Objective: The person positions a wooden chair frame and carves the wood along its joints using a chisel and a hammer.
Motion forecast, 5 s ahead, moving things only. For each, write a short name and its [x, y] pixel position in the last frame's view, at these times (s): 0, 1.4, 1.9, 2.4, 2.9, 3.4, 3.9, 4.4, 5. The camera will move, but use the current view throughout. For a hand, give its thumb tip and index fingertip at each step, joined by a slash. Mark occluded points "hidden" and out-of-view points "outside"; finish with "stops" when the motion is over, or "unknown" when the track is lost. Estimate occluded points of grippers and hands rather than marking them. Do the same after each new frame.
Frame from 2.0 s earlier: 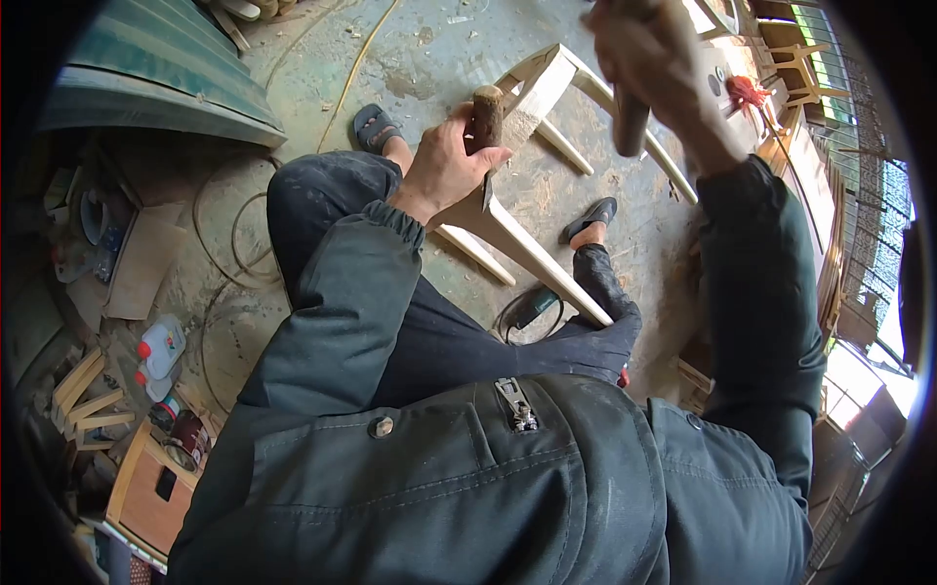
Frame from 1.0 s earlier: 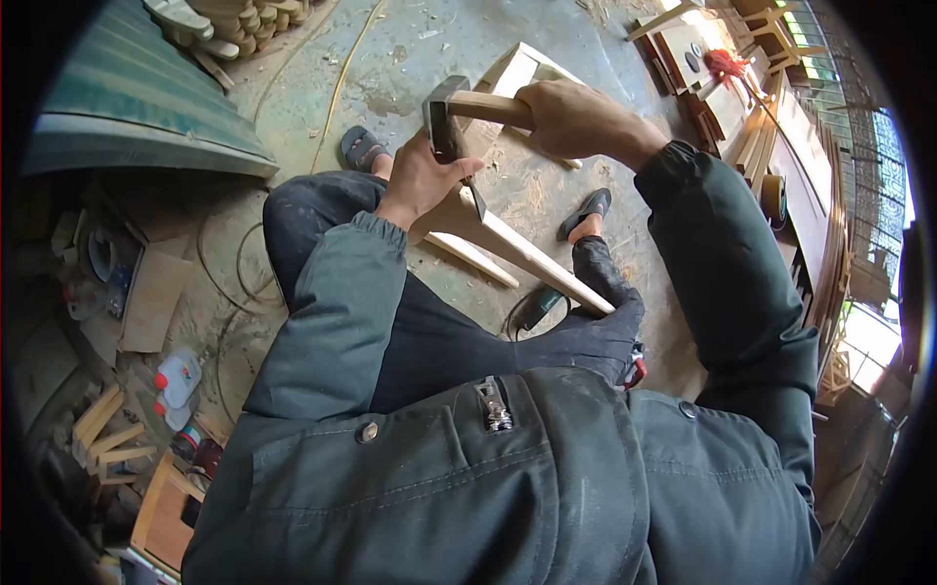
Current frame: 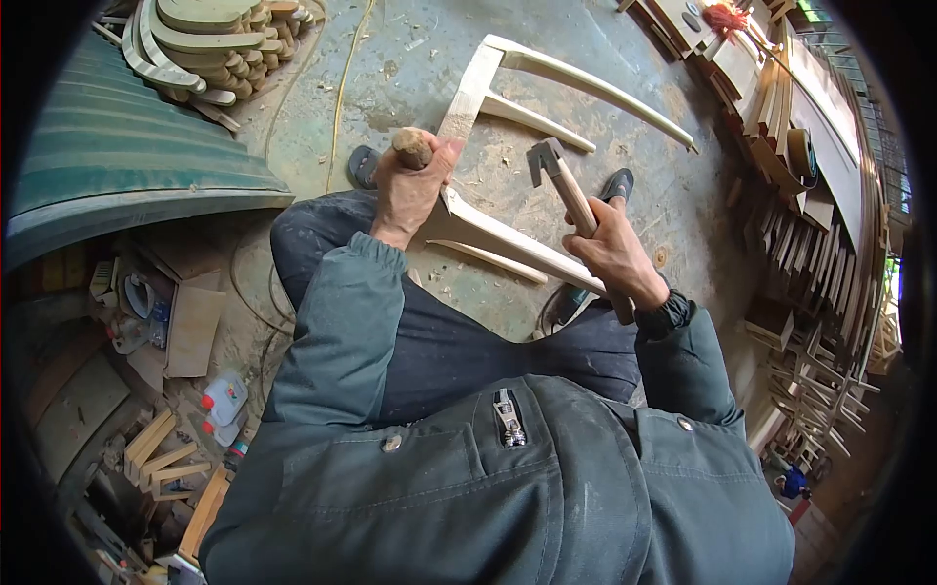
wooden-handled chisel: [422, 164] [417, 163] [415, 160] [459, 146] [455, 144] [435, 140] [449, 130] [464, 124] [465, 122]
claw hammer with wooden handle: [578, 209] [466, 105] [576, 168] [572, 191] [530, 92] [517, 110] [597, 161] [590, 124] [612, 60]
left hand: [458, 145]/[444, 158] [442, 141]/[432, 156] [448, 140]/[432, 151] [495, 145]/[476, 149] [488, 137]/[470, 139] [466, 126]/[456, 139] [488, 119]/[474, 131] [496, 123]/[483, 124] [492, 119]/[477, 117]
right hand: [569, 239]/[574, 223] [492, 105]/[505, 108] [574, 199]/[578, 186] [564, 220]/[571, 205] [563, 77]/[563, 80] [543, 125]/[548, 122] [582, 191]/[589, 177] [575, 154]/[580, 141] [568, 76]/[577, 65]

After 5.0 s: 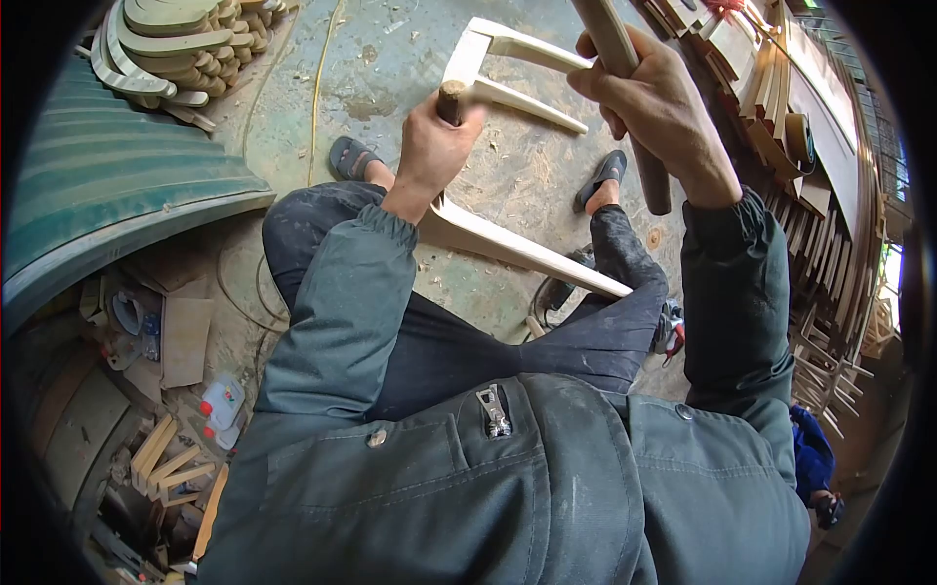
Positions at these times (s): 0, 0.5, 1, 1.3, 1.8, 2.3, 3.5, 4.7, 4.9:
wooden-handled chisel: [449, 120] [461, 117] [455, 120] [449, 133] [444, 125] [446, 128] [432, 148] stops
claw hammer with wooden handle: [621, 58] [644, 47] [541, 34] [576, 142] [598, 170] [591, 94] [496, 115] [700, 115] [500, 119]
left hand: [479, 116]/[463, 114] [486, 114]/[473, 117] [493, 119]/[477, 131] [489, 128]/[475, 131] [484, 111]/[469, 125] [483, 120]/[469, 131] [467, 136]/[460, 140] [460, 135]/[448, 149] [462, 131]/[452, 140]
right hand: [569, 77]/[579, 62] [600, 25]/[598, 26] [569, 67]/[560, 68] [559, 167]/[566, 157] [577, 194]/[586, 185] [573, 133]/[581, 119] [539, 121]/[529, 118] [662, 49]/[671, 54] [537, 115]/[540, 114]

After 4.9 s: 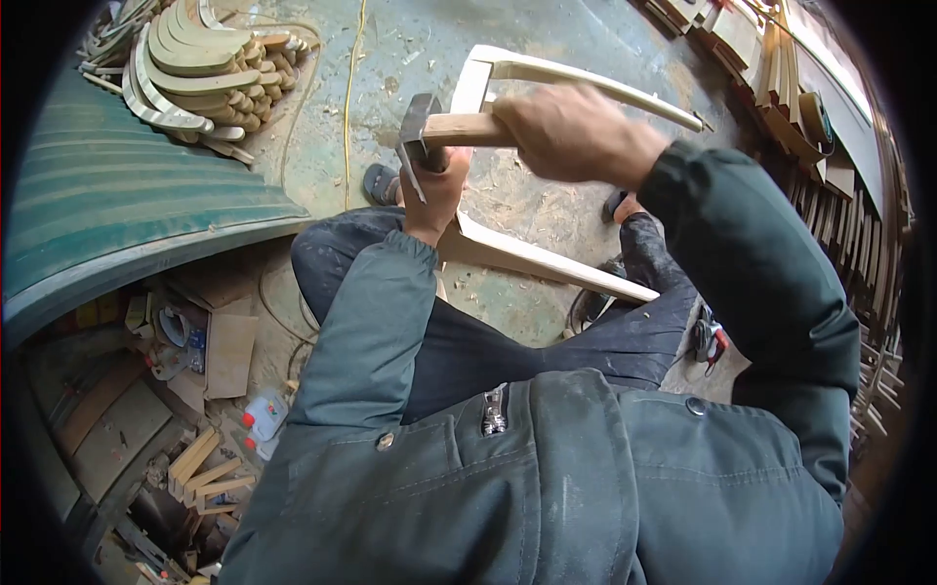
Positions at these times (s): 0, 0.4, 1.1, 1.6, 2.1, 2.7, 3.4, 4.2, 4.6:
wooden-handled chisel: [438, 162] [433, 165] [430, 179] [440, 171] [433, 171] [437, 188] [419, 184] [420, 187] [416, 172]
claw hammer with wooden handle: [488, 130] [480, 131] [546, 167] [565, 189] [477, 127] [460, 137] [576, 172] [408, 74] [557, 137]
left hand: [465, 146]/[457, 155] [462, 151]/[453, 165] [414, 139]/[414, 158] [468, 151]/[458, 167] [460, 153]/[453, 168] [448, 162]/[440, 175] [437, 152]/[430, 170] [440, 156]/[434, 172] [419, 131]/[421, 152]
right hand: [518, 121]/[523, 121] [516, 117]/[513, 121] [534, 196]/[539, 182] [555, 219]/[563, 203] [511, 117]/[515, 123] [500, 133]/[496, 127] [559, 204]/[566, 187] [449, 95]/[456, 92] [528, 161]/[542, 150]

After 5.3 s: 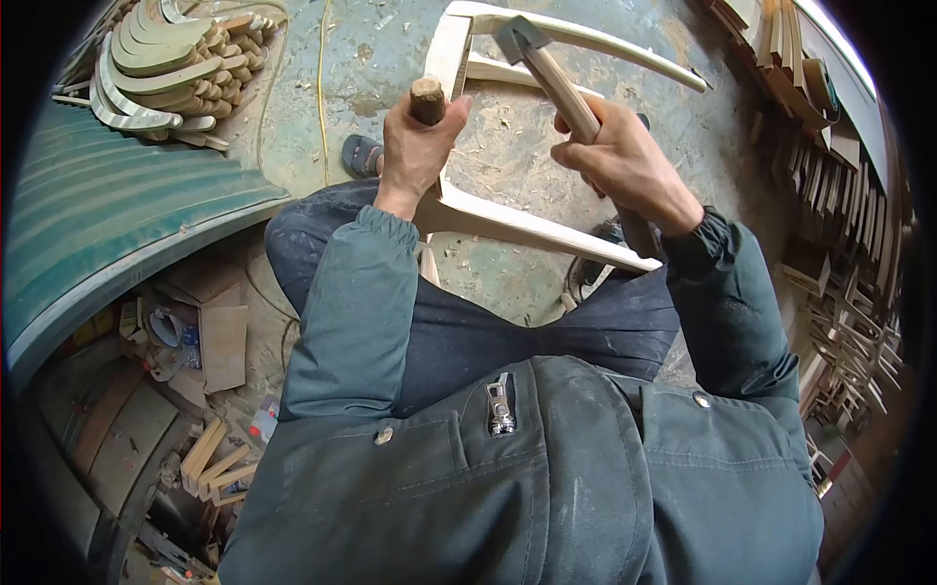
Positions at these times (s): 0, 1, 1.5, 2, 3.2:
wooden-handled chisel: [430, 123] [417, 108] [439, 102] [414, 122] [406, 137]
claw hammer with wooden handle: [577, 117] [611, 178] [590, 173] [582, 165] [426, 48]
left hand: [468, 102]/[452, 115] [457, 87]/[432, 84] [472, 92]/[440, 80] [438, 104]/[413, 106] [428, 119]/[405, 114]
right hand: [556, 144]/[566, 129] [591, 204]/[597, 191] [581, 200]/[587, 186] [570, 192]/[576, 175] [471, 53]/[459, 49]

